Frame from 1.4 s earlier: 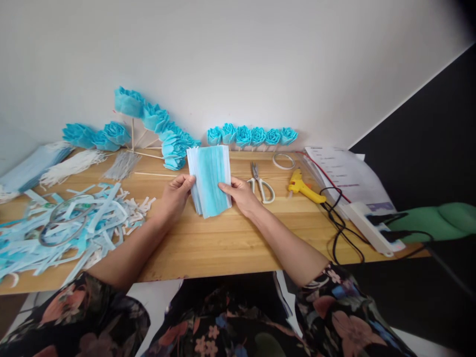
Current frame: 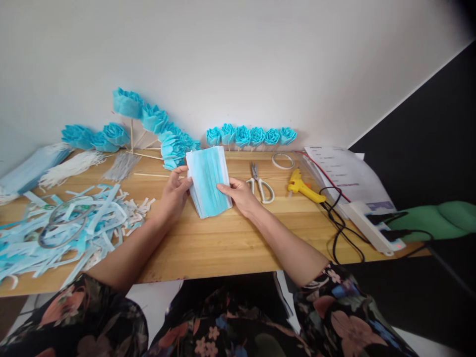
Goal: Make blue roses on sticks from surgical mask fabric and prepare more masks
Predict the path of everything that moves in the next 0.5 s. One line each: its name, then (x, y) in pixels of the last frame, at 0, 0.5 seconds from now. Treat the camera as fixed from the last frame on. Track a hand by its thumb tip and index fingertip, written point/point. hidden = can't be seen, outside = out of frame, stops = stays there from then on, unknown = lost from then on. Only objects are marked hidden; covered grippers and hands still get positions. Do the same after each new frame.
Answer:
left hand: (195, 177)/(188, 171) (199, 184)/(197, 180)

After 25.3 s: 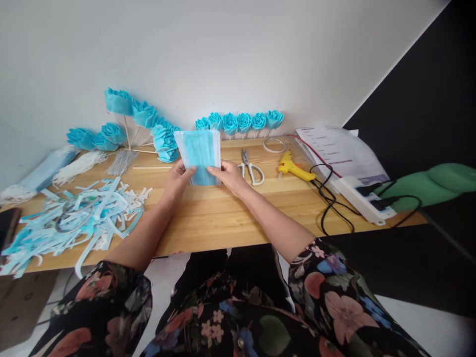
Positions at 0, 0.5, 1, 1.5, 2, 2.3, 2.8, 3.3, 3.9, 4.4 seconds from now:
right hand: (207, 167)/(206, 169) (207, 167)/(209, 172) (206, 167)/(205, 167) (206, 167)/(207, 170) (206, 167)/(206, 168) (206, 165)/(206, 169) (207, 167)/(208, 170) (205, 168)/(209, 174) (206, 168)/(214, 175) (205, 168)/(205, 168)

